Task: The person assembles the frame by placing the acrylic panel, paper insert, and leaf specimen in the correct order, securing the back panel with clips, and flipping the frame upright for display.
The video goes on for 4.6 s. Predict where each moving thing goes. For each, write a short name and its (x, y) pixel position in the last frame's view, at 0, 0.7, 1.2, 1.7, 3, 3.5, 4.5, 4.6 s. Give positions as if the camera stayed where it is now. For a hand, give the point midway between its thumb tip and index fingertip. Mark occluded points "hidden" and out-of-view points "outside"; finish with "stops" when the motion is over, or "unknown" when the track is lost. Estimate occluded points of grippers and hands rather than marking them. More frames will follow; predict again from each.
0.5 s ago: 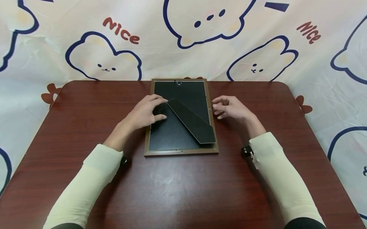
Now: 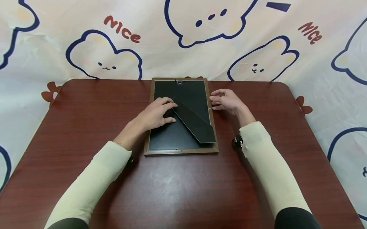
hinged tie-shaped frame stand: (193, 122) (194, 118) (193, 103) (183, 81) (170, 69) stops
left hand: (172, 113) (173, 109) (172, 103) (169, 97) (162, 96) stops

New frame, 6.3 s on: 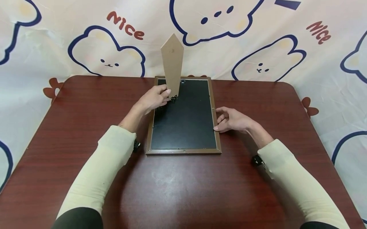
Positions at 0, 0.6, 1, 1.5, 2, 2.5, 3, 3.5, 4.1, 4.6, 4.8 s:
right hand: (211, 119) (210, 120) (210, 120) (209, 117) (194, 120) (176, 131) stops

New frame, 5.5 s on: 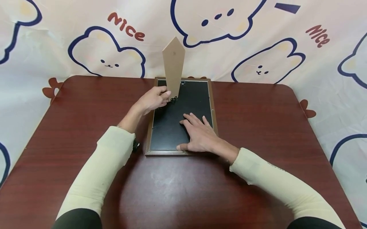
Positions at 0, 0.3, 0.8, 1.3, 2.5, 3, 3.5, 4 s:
hinged tie-shaped frame stand: (174, 68) (176, 69) (190, 90) (195, 123) stops
left hand: (167, 94) (167, 95) (172, 100) (173, 106) (156, 102) (150, 109) (148, 117) (148, 118)
right hand: (174, 134) (184, 123) (210, 101) (208, 101) stops

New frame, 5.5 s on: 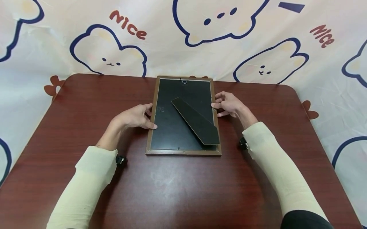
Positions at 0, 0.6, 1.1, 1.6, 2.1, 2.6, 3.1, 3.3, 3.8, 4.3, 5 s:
left hand: (152, 116) (151, 115) (152, 108) (152, 98) (152, 94) (153, 90) (154, 90) (155, 90) (155, 91) (155, 91) (156, 87)

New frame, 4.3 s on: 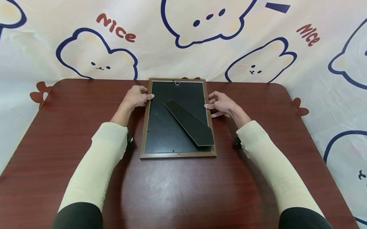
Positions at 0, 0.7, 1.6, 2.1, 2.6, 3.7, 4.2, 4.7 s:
left hand: (147, 93) (147, 90) (171, 88) stops

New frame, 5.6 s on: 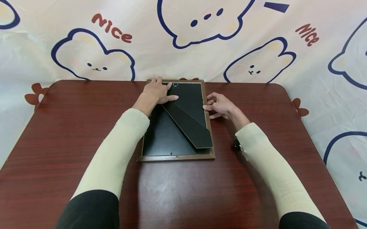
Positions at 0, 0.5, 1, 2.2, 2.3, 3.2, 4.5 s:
wooden picture frame with black backing: (176, 119) (176, 119) (176, 119) (176, 119) (176, 119) (176, 118) (178, 105)
hinged tie-shaped frame stand: (188, 126) (188, 126) (188, 126) (188, 126) (188, 126) (188, 126) (190, 117)
left hand: (169, 89) (170, 89) (170, 89) (145, 100) (145, 101) (143, 108) (141, 94)
right hand: (201, 103) (201, 103) (201, 102) (204, 103) (203, 104) (201, 107) (206, 93)

